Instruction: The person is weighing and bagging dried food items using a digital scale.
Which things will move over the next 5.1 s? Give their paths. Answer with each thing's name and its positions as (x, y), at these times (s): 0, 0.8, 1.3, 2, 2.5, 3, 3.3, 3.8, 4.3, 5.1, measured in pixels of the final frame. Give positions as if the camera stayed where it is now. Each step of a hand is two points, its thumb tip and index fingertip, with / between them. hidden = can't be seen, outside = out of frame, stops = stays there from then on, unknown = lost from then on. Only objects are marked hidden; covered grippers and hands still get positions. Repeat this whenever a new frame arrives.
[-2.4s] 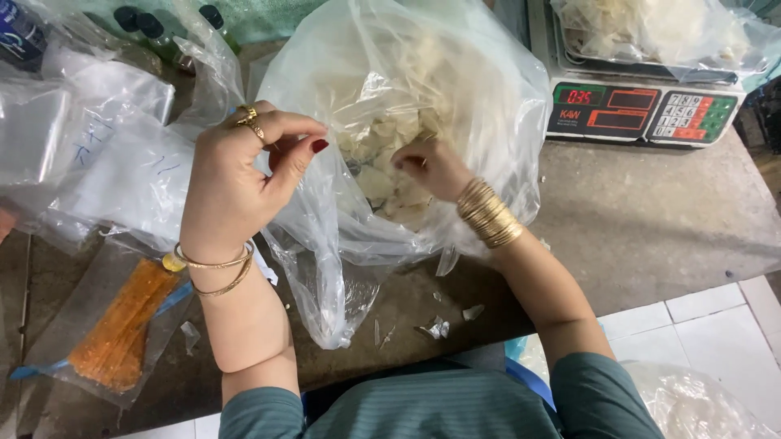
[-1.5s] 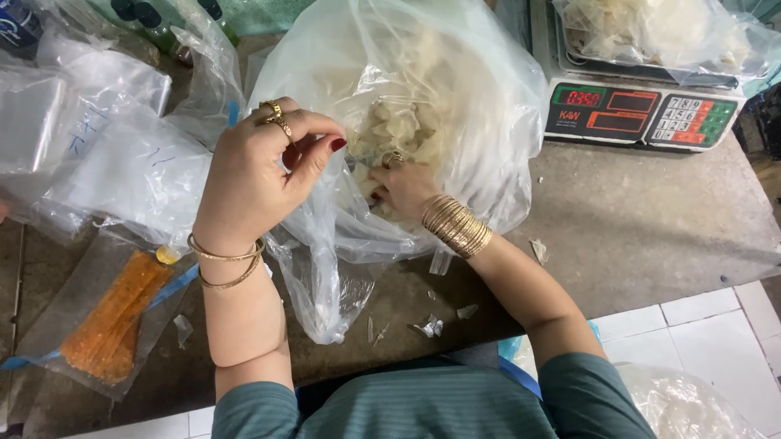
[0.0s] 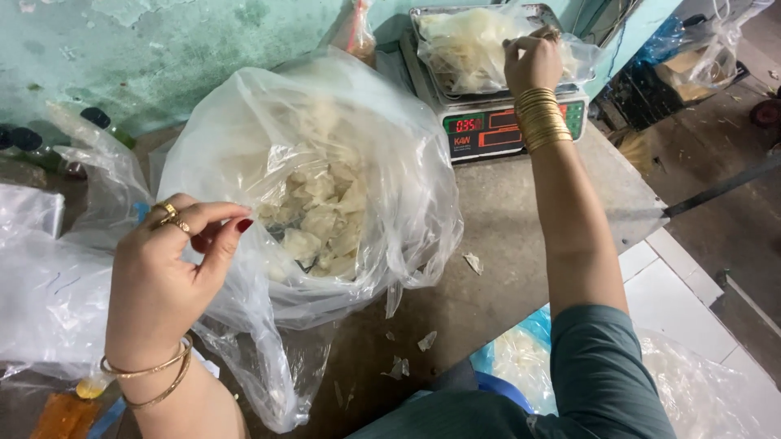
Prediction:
small clear bag for dried food: (250, 280) (284, 257) (297, 252) (316, 249) (300, 254) (278, 237) (268, 236) (294, 254) stops
handful of pale dried food flakes: hidden (343, 234) (340, 158) (333, 208) hidden hidden hidden hidden hidden hidden
handful of pale dried food flakes: hidden hidden hidden hidden hidden hidden (340, 216) (313, 176) (311, 205) hidden
left hand: (236, 221)/(242, 215) (287, 201)/(299, 198) (312, 222)/(321, 220) (334, 230)/(339, 229) (324, 232)/(331, 230) (299, 206)/(301, 204) (285, 202)/(291, 197) (321, 223)/(329, 221) (320, 230)/(326, 229) (318, 227)/(324, 224)
right hand: (512, 37)/(510, 42) (354, 236)/(354, 228) (347, 161)/(336, 151) (345, 224)/(331, 201) (338, 206)/(317, 155) (340, 221)/(333, 205) (336, 218)/(337, 206) (330, 200)/(336, 184) (333, 212)/(319, 190) (333, 193)/(319, 190)

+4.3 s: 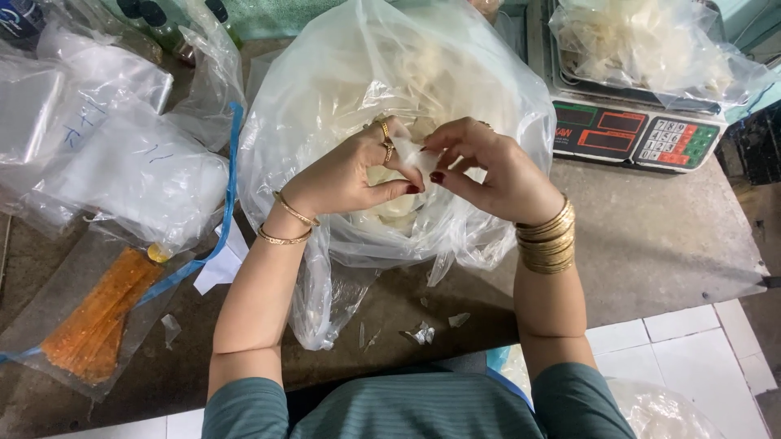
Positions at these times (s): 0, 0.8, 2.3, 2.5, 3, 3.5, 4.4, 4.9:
small clear bag for dried food: (400, 207) (401, 206) hidden (691, 68) (723, 58) stops
small clear bag for dried food: hidden hidden hidden hidden (159, 154) (361, 209) (353, 223) (362, 186)
left hand: (415, 189)/(422, 190) (414, 185)/(421, 184) (200, 202)/(198, 193) (199, 192)/(177, 177) (206, 179)/(201, 181) (375, 170)/(382, 150) (360, 171)/(360, 180) (354, 136)/(364, 136)
right hand: (434, 175)/(428, 147) (443, 155)/(430, 148) unknown

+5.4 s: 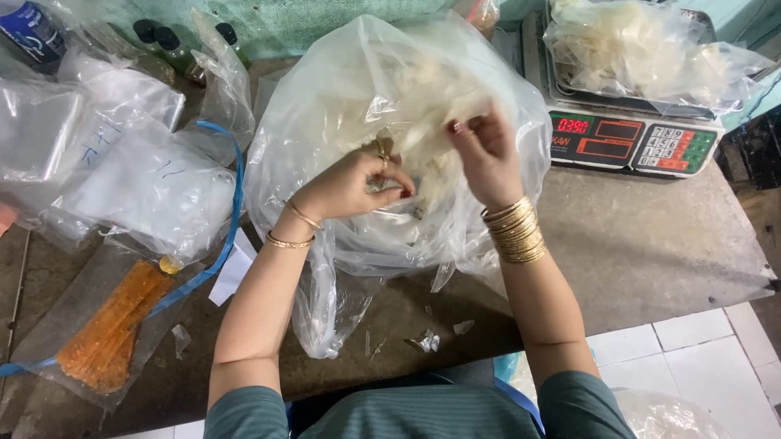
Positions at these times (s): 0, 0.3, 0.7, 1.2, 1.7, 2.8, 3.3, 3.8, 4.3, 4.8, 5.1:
small clear bag for dried food: (388, 217) (389, 204) (384, 202) (385, 208) (389, 195) (407, 210) (386, 198) (397, 190) (534, 181) (495, 164) (390, 168)
handful of pale dried food flakes: (458, 116) (414, 144) (400, 162) (393, 148) hidden hidden hidden hidden hidden hidden hidden
left hand: (399, 195)/(412, 191) (390, 179)/(398, 175) (386, 176)/(395, 176) (393, 182)/(400, 179) (388, 166)/(394, 167) (416, 166)/(422, 169) (387, 146)/(396, 147) (399, 156)/(409, 156) (371, 150)/(380, 126) (423, 207)/(429, 118) (384, 175)/(411, 155)
right hand: (451, 123)/(458, 100) (417, 153)/(420, 135) (414, 167)/(409, 152) (405, 169)/(410, 129) (405, 183)/(406, 174) (427, 190)/(417, 162) (452, 136)/(444, 124) (423, 192)/(420, 191) (581, 103)/(578, 117) (514, 101)/(521, 103) (469, 79)/(460, 49)

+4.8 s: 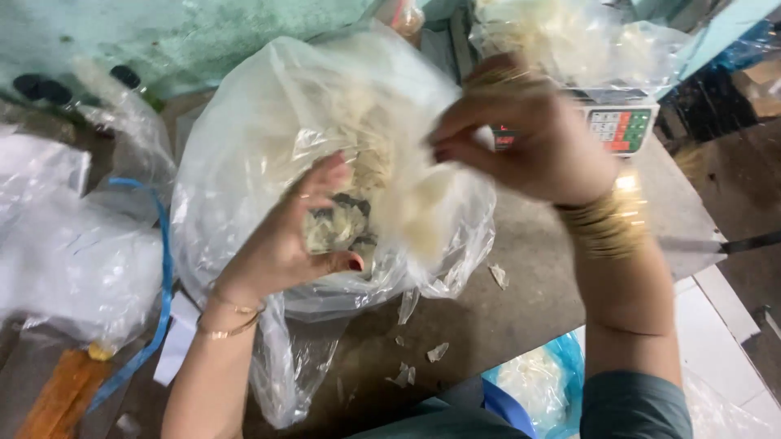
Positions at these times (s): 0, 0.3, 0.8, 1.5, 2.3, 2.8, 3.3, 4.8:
small clear bag for dried food: (421, 213) (304, 238) (206, 200) (197, 214) (120, 235) (342, 247) hidden (615, 61)
left hand: (355, 265)/(347, 163) (300, 244)/(331, 211) (205, 218)/(193, 159) (209, 220)/(192, 167) (190, 227)/(172, 172) (351, 272)/(359, 200) (200, 236)/(200, 201) (240, 243)/(252, 229)
right hand: (428, 143)/(436, 144) (375, 125)/(360, 91) (345, 247)/(342, 227) (317, 251)/(306, 238) (363, 195)/(348, 192) (384, 222)/(409, 219) unknown

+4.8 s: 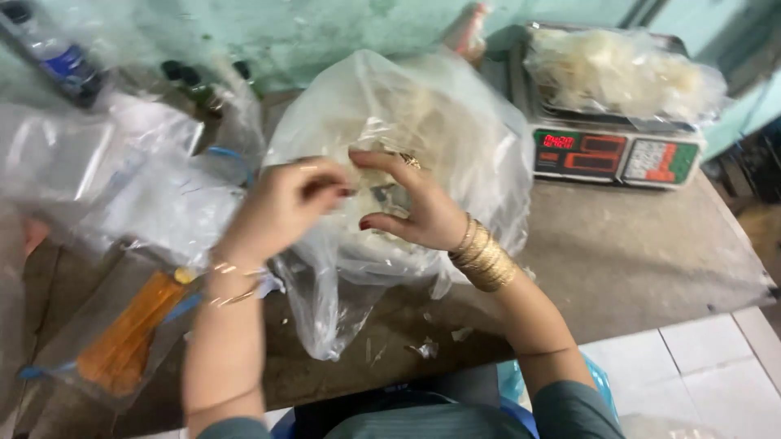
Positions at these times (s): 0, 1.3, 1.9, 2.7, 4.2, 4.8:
small clear bag for dried food: (336, 232) (357, 225) (360, 205) (391, 218) (393, 220) (382, 210)
handful of pale dried food flakes: hidden hidden (417, 201) (410, 160) (407, 172) hidden
left hand: (331, 189)/(342, 179) (358, 176)/(363, 175) (371, 160)/(372, 159) (405, 202)/(408, 202) (413, 201)/(420, 201) (403, 173)/(408, 169)
right hand: (361, 217)/(359, 157) (406, 213)/(405, 187) (417, 206)/(411, 188) (413, 184)/(416, 166) (431, 143)/(411, 161) (429, 158)/(408, 166)

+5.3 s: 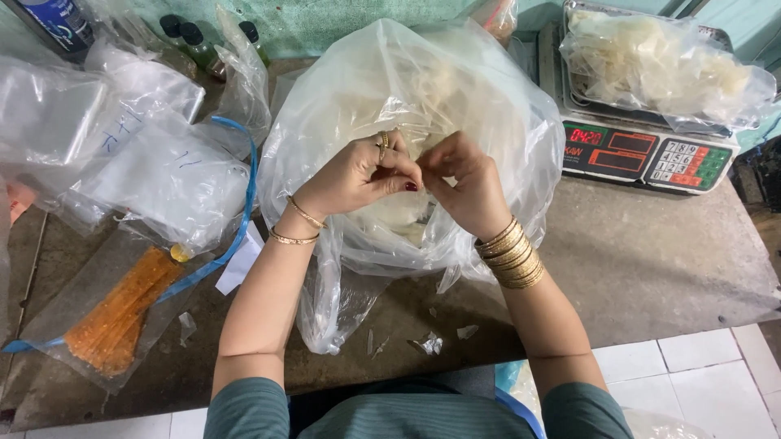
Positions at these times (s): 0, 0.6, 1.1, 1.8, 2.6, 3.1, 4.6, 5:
small clear bag for dried food: (397, 210) (411, 180) (420, 177) (411, 195) (435, 226) (390, 222) (709, 83) (731, 74)
left hand: (419, 184)/(424, 182) (399, 179)/(405, 175) (398, 184)/(405, 179) (405, 185)/(411, 181) (426, 230)/(437, 173) (413, 211)/(411, 201) (224, 207)/(225, 203) (217, 181)/(233, 180)
right hand: (422, 171)/(432, 156) (404, 199)/(413, 196) (427, 177)/(432, 174) (445, 150)/(438, 130) (439, 190)/(442, 189) (431, 212)/(424, 204) (728, 50)/(729, 24) (503, 131)/(482, 135)

